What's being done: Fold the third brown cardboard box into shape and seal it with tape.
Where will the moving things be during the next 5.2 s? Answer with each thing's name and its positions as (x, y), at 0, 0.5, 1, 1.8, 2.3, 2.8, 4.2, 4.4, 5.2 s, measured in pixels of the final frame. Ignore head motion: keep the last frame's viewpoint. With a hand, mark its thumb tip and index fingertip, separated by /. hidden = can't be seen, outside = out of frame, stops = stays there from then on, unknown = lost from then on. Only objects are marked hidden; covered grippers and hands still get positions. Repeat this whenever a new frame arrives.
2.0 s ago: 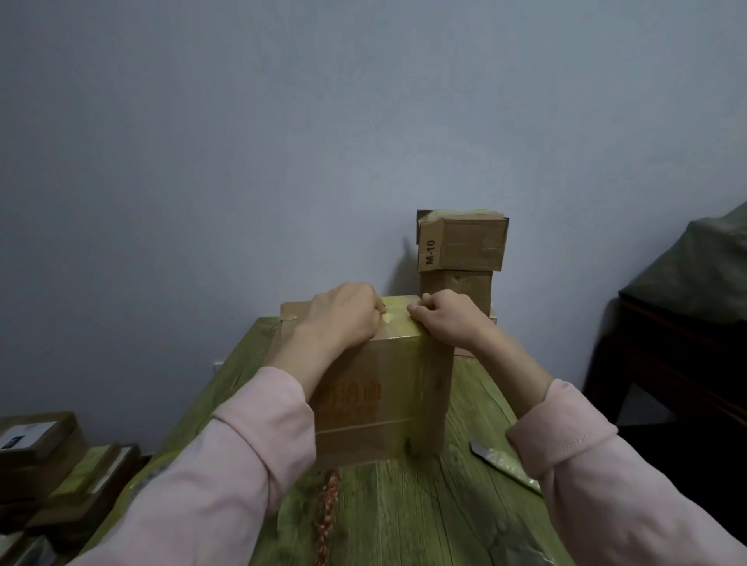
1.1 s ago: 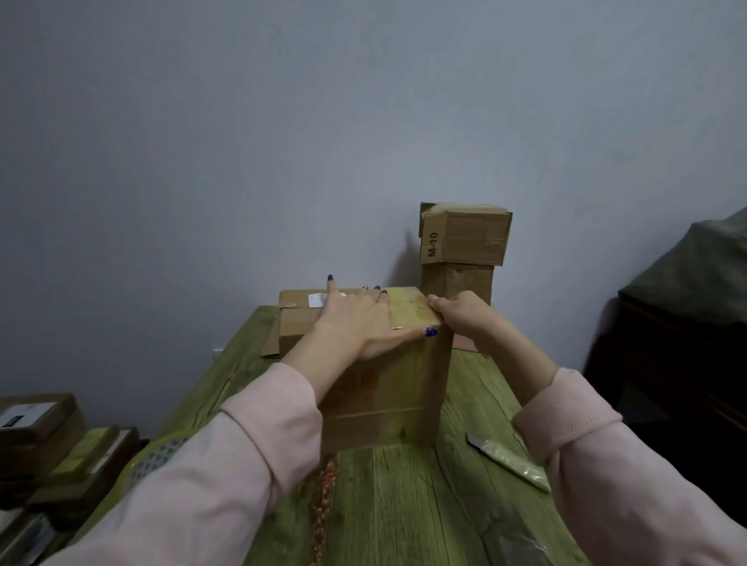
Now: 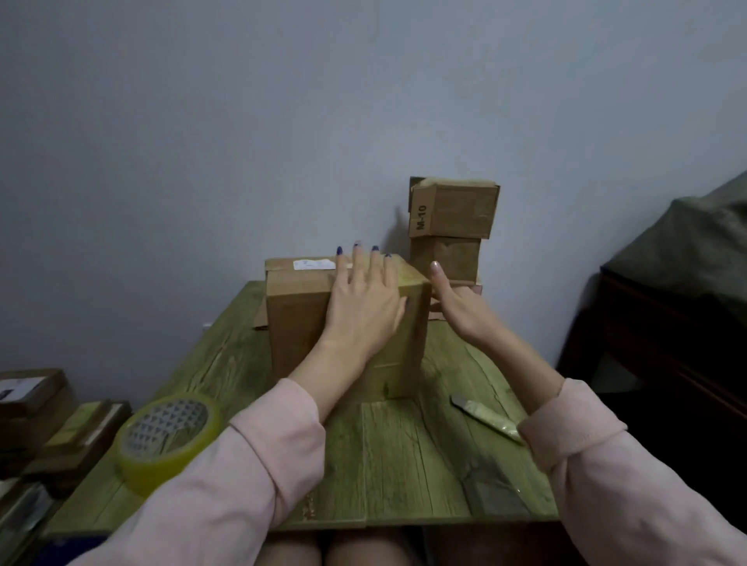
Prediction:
strip of clear tape: (495, 488) (512, 484) (518, 488) (381, 305) (313, 251) (299, 241) (293, 267) (294, 268) (300, 276)
left hand: (403, 289)/(380, 251) (514, 475)/(494, 450) (509, 478)/(504, 470) (353, 256)/(358, 260) (257, 218)/(258, 223) (244, 219)/(248, 225) (228, 267)/(237, 260) (227, 267)/(244, 264) (240, 282)/(255, 281)
right hand: (428, 254)/(415, 300) (501, 372)/(483, 393) (520, 384)/(501, 398) (418, 323)/(413, 318) (356, 259)/(353, 245) (352, 238)/(351, 238) (325, 251)/(350, 255) (321, 255)/(352, 258) (333, 236)/(343, 227)

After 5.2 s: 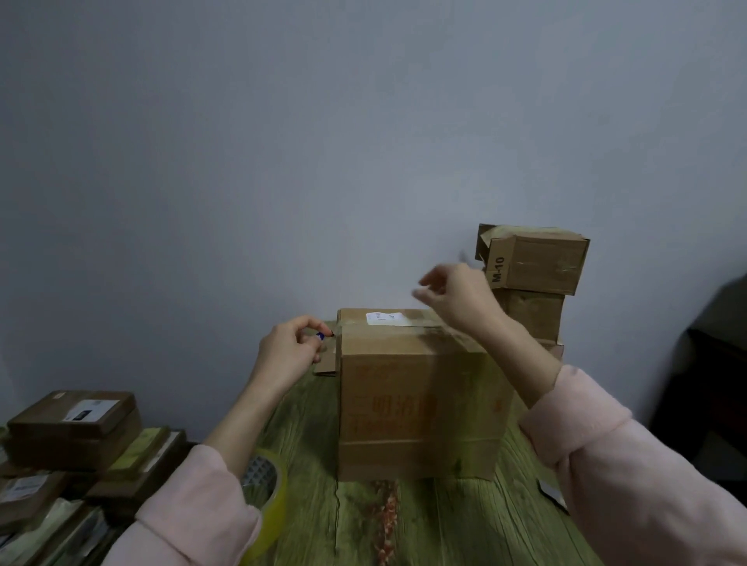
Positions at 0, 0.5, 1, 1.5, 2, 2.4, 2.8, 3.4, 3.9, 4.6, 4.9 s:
brown cardboard box with orange print: (420, 393) (420, 393) (429, 392) (430, 389) (436, 382) (443, 378) (438, 381) (441, 383) (436, 384) (433, 382) (429, 383)
strip of clear tape: (376, 330) (350, 329) (357, 329) (361, 331) (364, 330) (367, 329) (373, 329) (383, 328) (392, 328) (415, 320) (425, 316)
left hand: (315, 332)/(330, 333) (306, 336)/(321, 330) (314, 338)/(327, 331) (328, 344)/(340, 337) (333, 346)/(346, 335) (348, 344)/(352, 334) (354, 308)/(345, 289) (377, 327)/(351, 309) (380, 327)/(346, 293) (449, 316)/(442, 328) (402, 316)/(386, 317)
right hand: (412, 290)/(420, 280) (328, 348)/(340, 317) (370, 341)/(387, 320) (388, 312)/(416, 332) (372, 358)/(385, 317) (372, 356)/(383, 315) (371, 363)/(384, 314) (377, 359)/(387, 313) (414, 338)/(437, 310) (463, 314)/(450, 313) (457, 319)/(445, 313)

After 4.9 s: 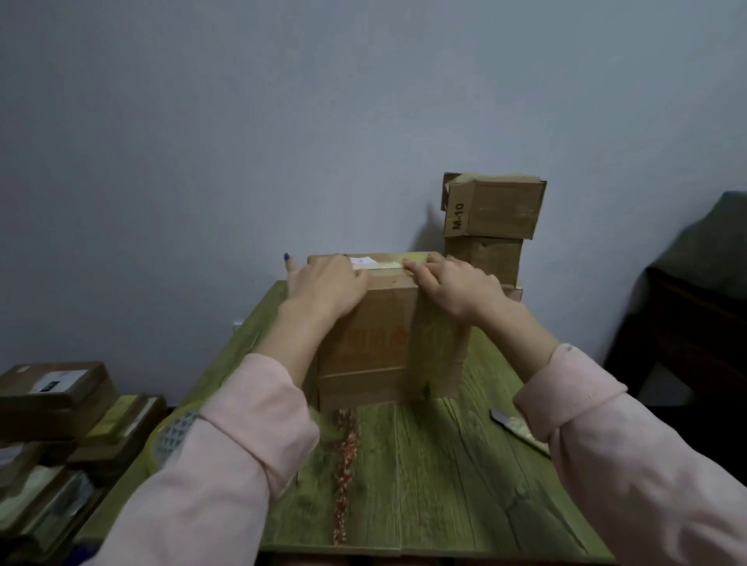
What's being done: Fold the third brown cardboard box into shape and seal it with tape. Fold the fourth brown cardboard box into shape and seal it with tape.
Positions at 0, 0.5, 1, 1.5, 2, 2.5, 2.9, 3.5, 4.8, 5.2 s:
brown cardboard box with orange print: (390, 330) (433, 280) (519, 345) (522, 343) (529, 339) stops
brown cardboard box with red and white tape: (291, 308) (291, 308) (291, 308) (291, 308) (291, 308) (349, 300) (350, 303) (335, 282) (408, 311) (380, 328)
yellow roll of packing tape: (175, 439) (175, 439) (175, 439) (175, 439) (175, 439) (175, 439) (175, 439) (175, 439) (263, 329) (271, 313)
strip of clear tape: (377, 261) (393, 253) hidden hidden hidden hidden hidden hidden hidden hidden
left hand: (356, 263)/(343, 267) (367, 264)/(366, 256) (450, 377)/(444, 341) (460, 363)/(447, 332) (375, 330)/(365, 311) (322, 300)/(306, 293) (317, 325)/(312, 325) (269, 301)/(237, 315) (272, 339)/(258, 323) (264, 298)/(267, 309)
right hand: (411, 263)/(402, 260) (478, 280)/(493, 251) (591, 392)/(616, 364) (583, 368)/(613, 342) (495, 270)/(495, 256) (390, 280)/(410, 277) (407, 309)/(425, 311) (403, 251)/(431, 236) (493, 331)/(503, 311) (467, 343)/(475, 324)

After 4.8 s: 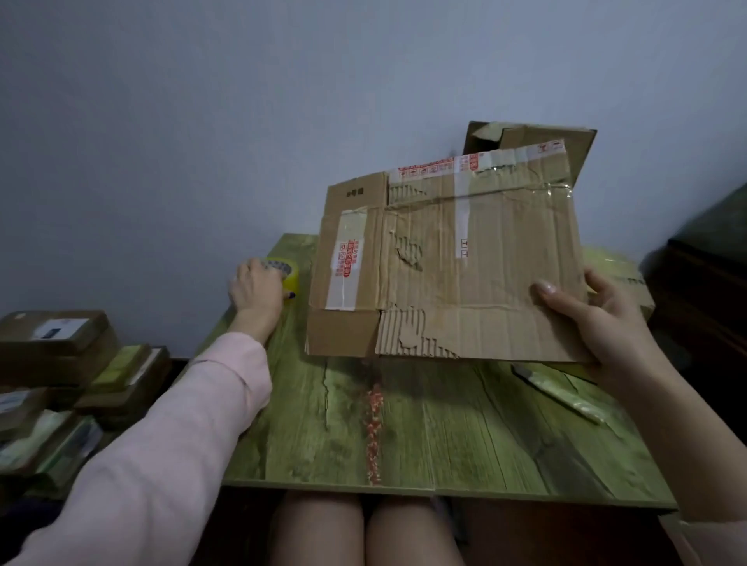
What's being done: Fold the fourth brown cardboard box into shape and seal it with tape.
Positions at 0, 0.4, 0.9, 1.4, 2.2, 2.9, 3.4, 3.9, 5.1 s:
brown cardboard box with red and white tape: (449, 259) (417, 275) (354, 385) (361, 408) (351, 405) (315, 408) (326, 410) (345, 416) (333, 379)
left hand: (288, 290)/(273, 273) (283, 245)/(284, 258) (259, 349)/(233, 360) (321, 461)/(279, 387) (341, 531)/(270, 427) (297, 413)/(280, 379) (348, 444)/(341, 429) (288, 509)/(215, 402) (216, 429)/(200, 374)
right hand: (536, 283)/(545, 264) (507, 294)/(513, 276) (456, 392)/(473, 369) (453, 403)/(458, 381) (304, 489)/(333, 420) (431, 431)/(391, 405) (421, 435)/(415, 392) (374, 514)/(399, 394) (422, 412)/(458, 331)

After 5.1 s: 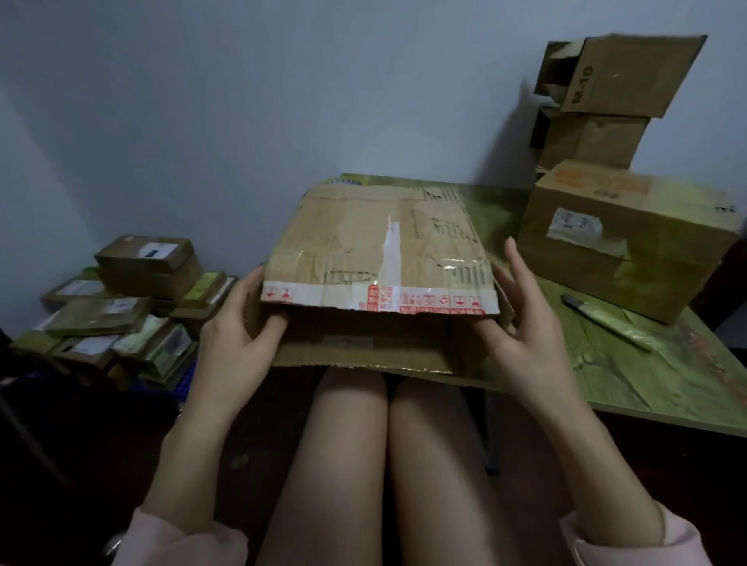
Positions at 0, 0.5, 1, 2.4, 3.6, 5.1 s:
brown cardboard box with red and white tape: (383, 274) (405, 271) (395, 266) (392, 266) (393, 263) (389, 251)
left hand: (284, 302)/(272, 258) (282, 326)/(291, 259) (295, 309)/(291, 275) (326, 340)/(292, 296) (331, 271)/(328, 225) (323, 273)/(323, 232)
right hand: (463, 309)/(506, 237) (503, 300)/(493, 242) (492, 301)/(494, 238) (480, 256)/(475, 233) (458, 280)/(463, 237) (451, 290)/(464, 231)

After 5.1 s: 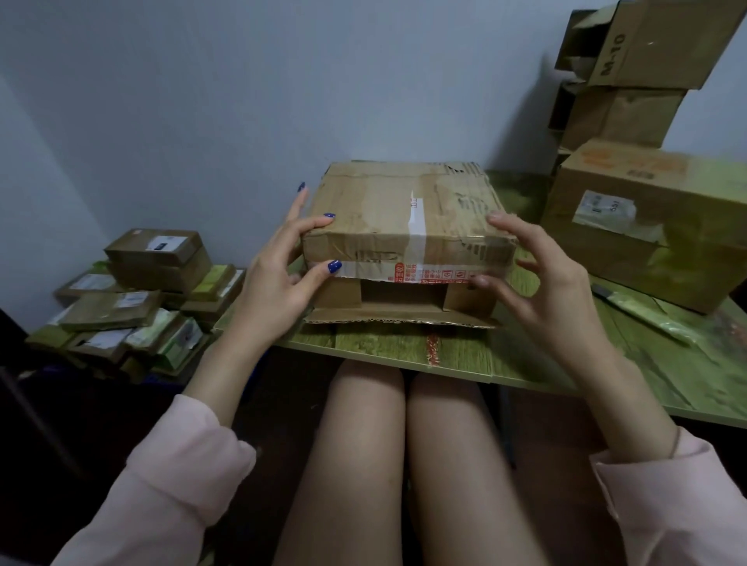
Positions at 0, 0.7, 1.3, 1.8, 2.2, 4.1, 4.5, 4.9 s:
brown cardboard box with red and white tape: (406, 239) (404, 235) (406, 235) (401, 235) (406, 235) (346, 218) stops
yellow roll of packing tape: hidden hidden hidden hidden hidden hidden (449, 193) (509, 141)
left hand: (336, 263)/(335, 219) (355, 279)/(333, 216) (357, 272)/(310, 216) (359, 270)/(311, 244) (332, 261)/(308, 229) (282, 263)/(249, 243) (292, 259)/(257, 234) (303, 264)/(247, 226)
right hand: (473, 280)/(488, 217) (447, 302)/(479, 228) (463, 274)/(484, 221) (461, 265)/(486, 214) (468, 273)/(488, 220) (401, 176)/(401, 179) (445, 192)/(454, 180) (520, 137)/(528, 123)

